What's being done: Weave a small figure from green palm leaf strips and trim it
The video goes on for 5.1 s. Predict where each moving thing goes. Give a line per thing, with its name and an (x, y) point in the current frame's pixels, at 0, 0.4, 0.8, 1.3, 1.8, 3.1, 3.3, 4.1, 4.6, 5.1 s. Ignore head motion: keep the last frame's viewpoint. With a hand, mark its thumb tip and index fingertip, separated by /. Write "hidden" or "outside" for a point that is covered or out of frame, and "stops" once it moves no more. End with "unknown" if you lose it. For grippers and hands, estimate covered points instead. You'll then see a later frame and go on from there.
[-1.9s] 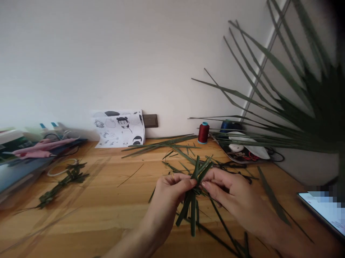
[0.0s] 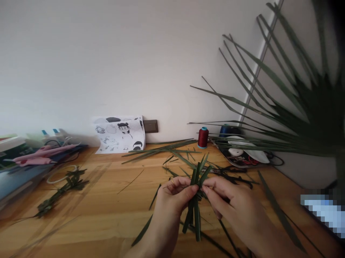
right hand: (206, 189)/(202, 195) (205, 189)/(204, 195) (205, 189)/(201, 192) (207, 190)/(203, 196) (206, 189)/(205, 196) (206, 189)/(202, 196) (206, 189)/(202, 197) (206, 190)/(204, 197) (209, 192)/(207, 200) (204, 185)/(201, 187)

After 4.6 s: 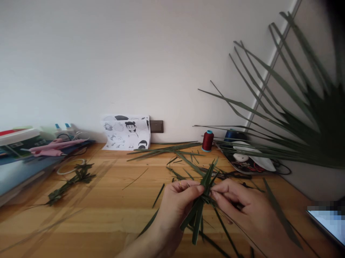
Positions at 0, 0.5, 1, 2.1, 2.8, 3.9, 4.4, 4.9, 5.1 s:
left hand: (204, 185)/(205, 188) (203, 186)/(199, 186) (206, 190)/(201, 192) (204, 189)/(200, 187) (204, 190)/(202, 190) (204, 191)/(209, 193) (200, 184)/(200, 180) stops
right hand: (215, 195)/(212, 202) (211, 187)/(206, 189) (211, 190)/(212, 196) (211, 190)/(210, 197) (211, 192)/(210, 198) (209, 192)/(205, 195) (211, 188)/(208, 196) stops

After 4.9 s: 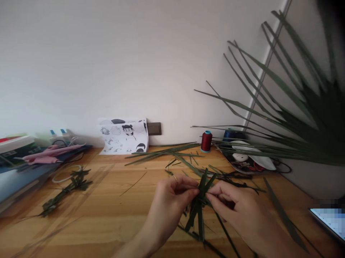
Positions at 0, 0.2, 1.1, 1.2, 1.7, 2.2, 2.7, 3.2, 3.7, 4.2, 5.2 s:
woven green palm leaf figure: (201, 195) (201, 195) (202, 200) (202, 200) (201, 198) (198, 197) (200, 191) (199, 190) (188, 177) (189, 176) (196, 186)
left hand: (201, 191)/(199, 186) (201, 190)/(198, 185) (199, 191)/(200, 192) (199, 190)/(200, 192) (199, 189)/(201, 190) (200, 194)/(199, 189) (201, 189)/(198, 181) (203, 194)/(204, 200) (192, 178)/(191, 185) (193, 180)/(191, 187) (196, 191)/(197, 192)
right hand: (210, 194)/(210, 202) (210, 193)/(210, 201) (214, 200)/(215, 208) (214, 198)/(216, 208) (211, 194)/(211, 202) (211, 191)/(214, 204) (211, 187)/(210, 197) (211, 186)/(210, 197) (216, 179)/(207, 176) unknown

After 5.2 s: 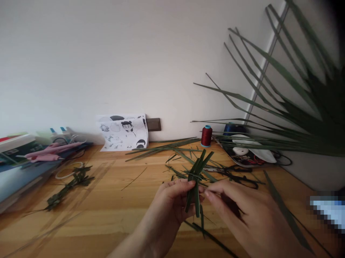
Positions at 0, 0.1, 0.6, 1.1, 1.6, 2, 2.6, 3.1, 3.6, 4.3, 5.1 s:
left hand: (194, 183)/(196, 184) (195, 183)/(195, 185) (204, 188)/(200, 190) (205, 186)/(204, 187) (205, 189)/(201, 190) (202, 186)/(202, 186) (199, 184)/(201, 187) (197, 182)/(196, 185) (194, 181)/(194, 182) (198, 183)/(198, 182) (201, 185)/(200, 187)
right hand: (209, 194)/(205, 197) (204, 199)/(204, 204) (206, 192)/(206, 205) (205, 191)/(205, 202) (206, 186)/(207, 199) (205, 186)/(205, 198) (203, 186)/(202, 196) (205, 185)/(201, 191) (208, 186)/(201, 188) (207, 187)/(198, 186) (205, 185)/(201, 197)

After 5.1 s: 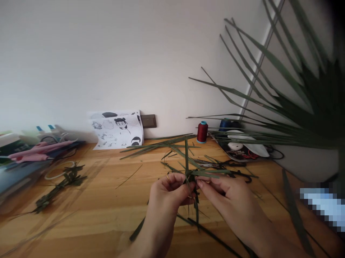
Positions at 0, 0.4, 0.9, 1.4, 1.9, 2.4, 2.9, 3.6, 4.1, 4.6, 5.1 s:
left hand: (195, 182)/(194, 183) (197, 182)/(194, 183) (196, 181)/(194, 182) (193, 180)/(194, 185) (193, 178)/(195, 183) (195, 179)/(197, 185) (197, 181)/(196, 183) (198, 184)/(194, 183) (198, 186)/(195, 186) stops
right hand: (200, 181)/(195, 193) (199, 181)/(195, 192) (199, 180)/(194, 190) (204, 180)/(200, 182) (204, 179)/(199, 181) (204, 178)/(200, 186) (206, 181)/(199, 186) (208, 183)/(206, 192) (210, 183)/(212, 198) (210, 183)/(205, 193) (211, 184)/(207, 195)

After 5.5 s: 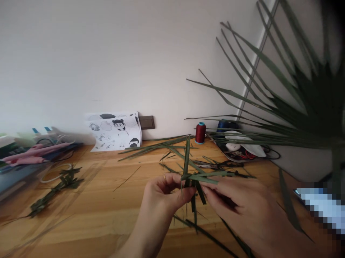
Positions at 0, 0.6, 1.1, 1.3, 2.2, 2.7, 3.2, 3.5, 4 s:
right hand: (213, 185)/(207, 199) (207, 188)/(207, 202) (209, 183)/(204, 185) (208, 185)/(201, 185) (207, 185)/(199, 186) (206, 185)/(202, 191) stops

